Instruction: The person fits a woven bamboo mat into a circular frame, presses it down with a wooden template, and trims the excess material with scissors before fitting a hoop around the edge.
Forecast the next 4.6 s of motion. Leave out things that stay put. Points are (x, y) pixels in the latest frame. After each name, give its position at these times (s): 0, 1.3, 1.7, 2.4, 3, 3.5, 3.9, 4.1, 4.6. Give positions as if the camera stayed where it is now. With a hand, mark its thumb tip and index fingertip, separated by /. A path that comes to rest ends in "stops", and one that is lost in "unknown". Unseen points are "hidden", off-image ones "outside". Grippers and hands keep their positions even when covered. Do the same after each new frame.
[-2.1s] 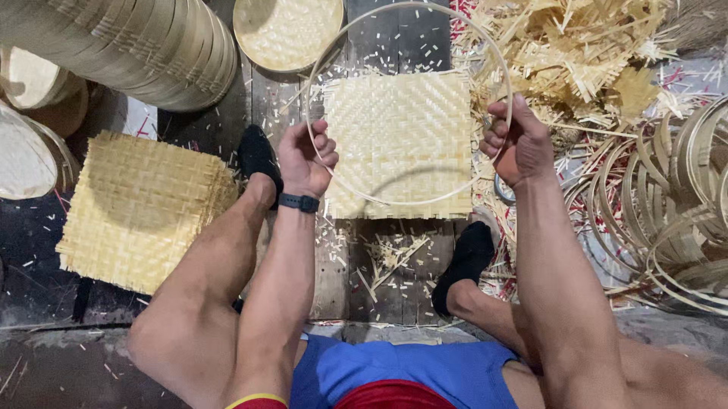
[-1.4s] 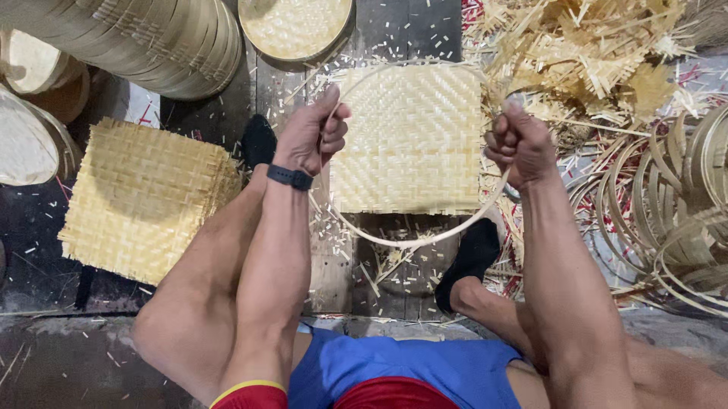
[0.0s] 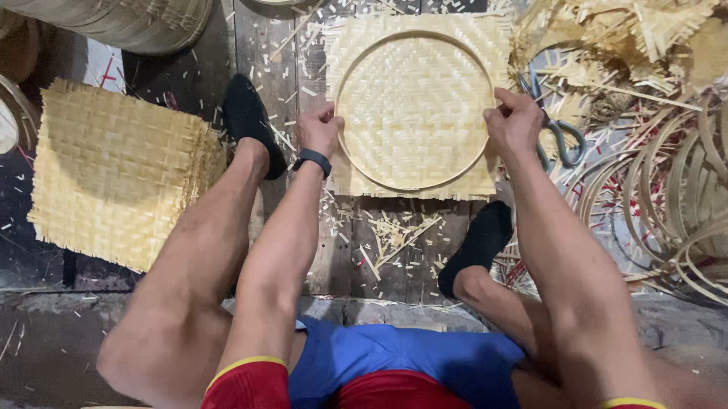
left hand: (339, 119)/(332, 104) (344, 129)/(340, 125) (344, 131)/(338, 128) (416, 39)/(412, 37) (418, 31)/(414, 28) (423, 32)/(418, 38) (424, 31)/(406, 55) (422, 33)/(399, 60) (417, 31)/(401, 53)
right hand: (490, 110)/(498, 90) (495, 111)/(504, 107) (493, 115)/(500, 112) (404, 173)/(395, 145) (378, 182)/(388, 139) (438, 50)/(443, 30) (446, 35)/(446, 39) (478, 48)/(481, 71) (471, 51)/(466, 77)

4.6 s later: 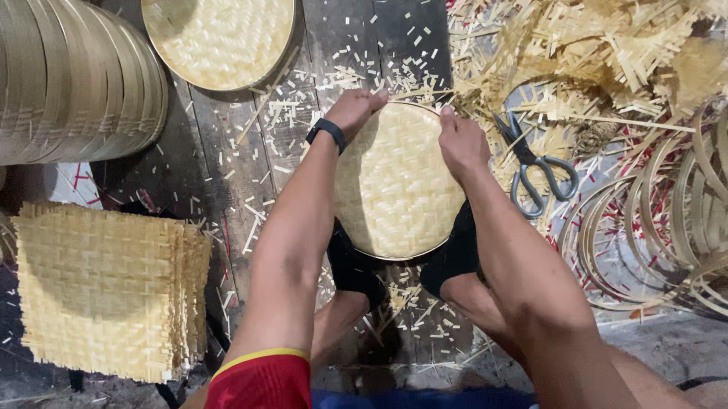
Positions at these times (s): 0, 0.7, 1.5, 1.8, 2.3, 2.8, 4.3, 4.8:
thin bamboo hoop: (398, 180) (402, 172) (391, 176) (391, 176) (392, 186) (420, 200) (421, 209) (415, 206)
woven bamboo mat: (398, 180) (402, 173) (391, 176) (391, 176) (392, 186) (420, 200) (421, 209) (415, 206)
large metal scissors: (529, 159) (529, 159) (529, 159) (529, 159) (529, 159) (529, 159) (530, 155) (541, 173)
left hand: (385, 94)/(373, 116) (323, 98)/(332, 107) (285, 145)/(289, 152) (273, 163)/(282, 170) (307, 162)/(323, 158) (291, 156)/(314, 158) (439, 198)/(395, 167) (446, 202)/(401, 166)
right hand: (445, 110)/(445, 131) (471, 112)/(471, 138) (713, 341)/(716, 331) (565, 320)/(566, 311) (454, 190)/(463, 189) (525, 173)/(487, 168) (534, 189)/(564, 169) (513, 214)/(521, 205)

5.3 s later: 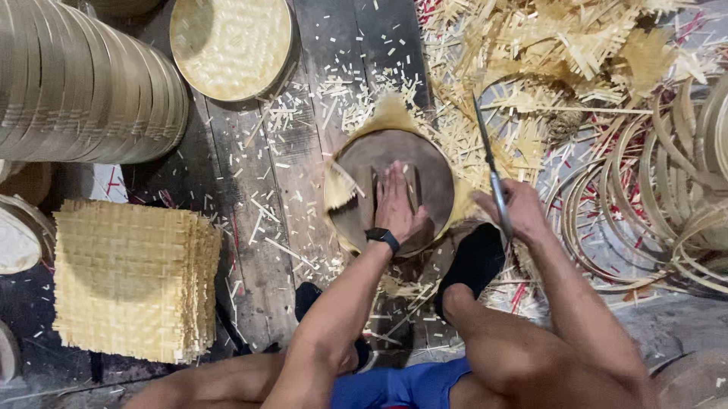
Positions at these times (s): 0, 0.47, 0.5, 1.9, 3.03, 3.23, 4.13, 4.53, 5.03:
thin bamboo hoop: (391, 192) (389, 191) (389, 191) (389, 191) (384, 200) stops
woven bamboo mat: (391, 192) (389, 191) (389, 191) (389, 191) (384, 200) stops
round wooden template: (392, 192) (389, 192) (388, 191) (389, 192) (386, 201) stops
large metal scissors: (494, 176) (469, 168) (472, 169) (480, 158) (449, 169) (473, 176) (469, 167) (460, 171) (464, 175)
left hand: (420, 207)/(393, 163) (416, 212)/(395, 165) (415, 213)/(396, 165) (387, 229)/(410, 200) (421, 189)/(362, 178) (421, 199)/(365, 175) (415, 235)/(388, 176) (405, 242)/(396, 183) (403, 242)/(401, 187)
right hand: (474, 197)/(493, 206) (486, 185)/(502, 186) (490, 187)/(504, 189) (491, 175)/(508, 168) (461, 184)/(469, 171) (474, 184)/(489, 180) (472, 180)/(499, 181) (471, 181)/(490, 184) (462, 190)/(492, 184)

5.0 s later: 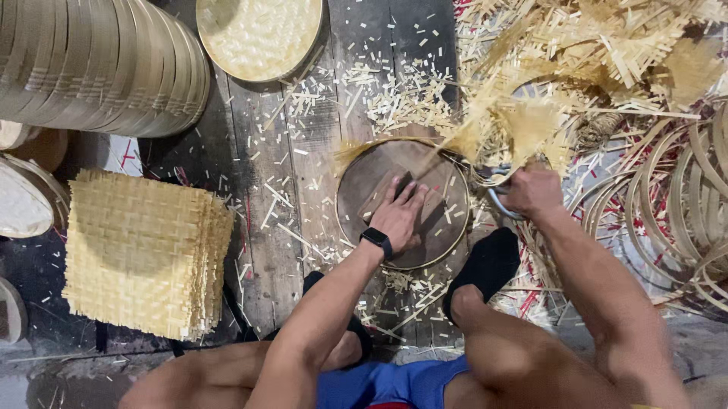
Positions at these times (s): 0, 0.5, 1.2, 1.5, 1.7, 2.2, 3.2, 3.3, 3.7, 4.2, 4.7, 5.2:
large metal scissors: (487, 178) (488, 171) (469, 176) (473, 167) (464, 164) (462, 162) (472, 174) (473, 172) (459, 163) (560, 127) (517, 177) (517, 177)
left hand: (418, 241)/(421, 185) (404, 229)/(421, 197) (401, 234)/(423, 207) (416, 203)/(373, 188) (408, 170)/(354, 195) (423, 182)/(360, 184) (437, 208)/(377, 172) (437, 209)/(377, 172) (438, 217)/(385, 173) (401, 101)/(392, 81) (416, 150)/(408, 146) (425, 147)/(415, 140)
right hand: (483, 194)/(515, 191) (494, 186)/(516, 176) (482, 192)/(499, 182) (488, 185)/(507, 167) (484, 169)/(496, 167) (491, 174)/(499, 160) (501, 186)/(504, 182) (499, 187)/(507, 181) (485, 171)/(500, 171) (548, 149)/(572, 155) (465, 206)/(473, 196) (461, 206)/(465, 206)

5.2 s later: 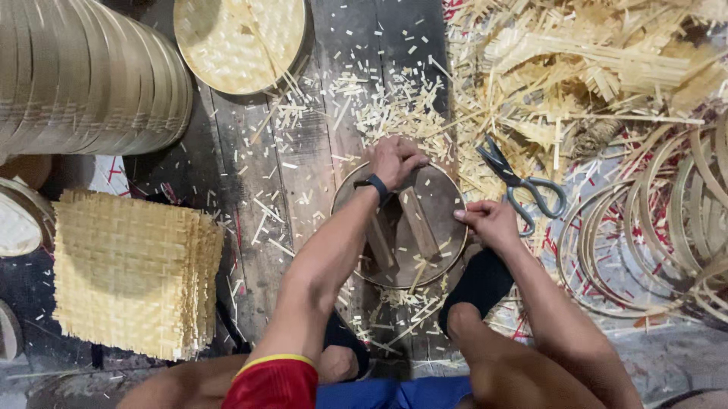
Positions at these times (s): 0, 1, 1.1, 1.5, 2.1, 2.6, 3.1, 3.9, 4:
thin bamboo hoop: (399, 224) (396, 221) (396, 220) (396, 226) (398, 219) (400, 192) (392, 192) (418, 204) (392, 188)
woven bamboo mat: hidden hidden hidden hidden hidden hidden hidden (418, 191) (392, 182)
round wooden template: (399, 224) (395, 221) (396, 219) (397, 225) (399, 216) (400, 190) (392, 186) (450, 225) (475, 254)
left hand: (419, 153)/(409, 146) (348, 185)/(339, 183) (341, 190)/(335, 187) (341, 192)/(334, 194) (337, 229)/(337, 238) (366, 243)/(361, 245) (354, 225)/(339, 209) (366, 186)/(372, 169) (327, 172)/(331, 155)
right hand: (458, 214)/(463, 213) (458, 222)/(460, 219) (457, 223)/(460, 221) (459, 224)/(462, 222) (461, 215)/(464, 216) (460, 211)/(466, 213) (420, 199)/(435, 179) (468, 244)/(462, 217) (529, 283)/(492, 228)

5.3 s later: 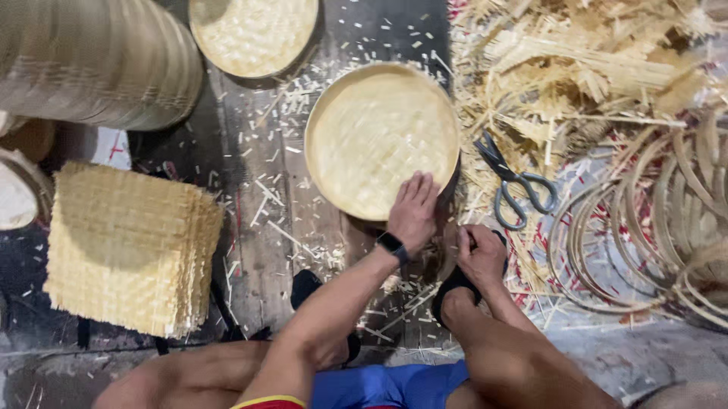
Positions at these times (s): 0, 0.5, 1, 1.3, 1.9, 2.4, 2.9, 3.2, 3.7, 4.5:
thin bamboo hoop: (382, 141) (307, 29) (233, 4) (237, 5) (223, 6) stops
woven bamboo mat: (382, 141) (307, 30) (234, 4) (237, 6) (226, 9) stops
left hand: (428, 206)/(434, 180) (302, 117)/(315, 106) (271, 83)/(280, 68) (272, 83)/(282, 73) (209, 254)/(157, 218) (172, 273)/(162, 273) (177, 267)/(149, 264) (183, 262)/(151, 253) (172, 265)/(156, 257) (202, 250)/(161, 243)
right hand: (461, 231)/(463, 231) (457, 233)/(460, 232) (455, 236)/(457, 232) (455, 238)/(456, 233) (460, 230)/(462, 227) (464, 226)/(466, 223) (470, 219)/(473, 217) (476, 214)/(480, 213) stops

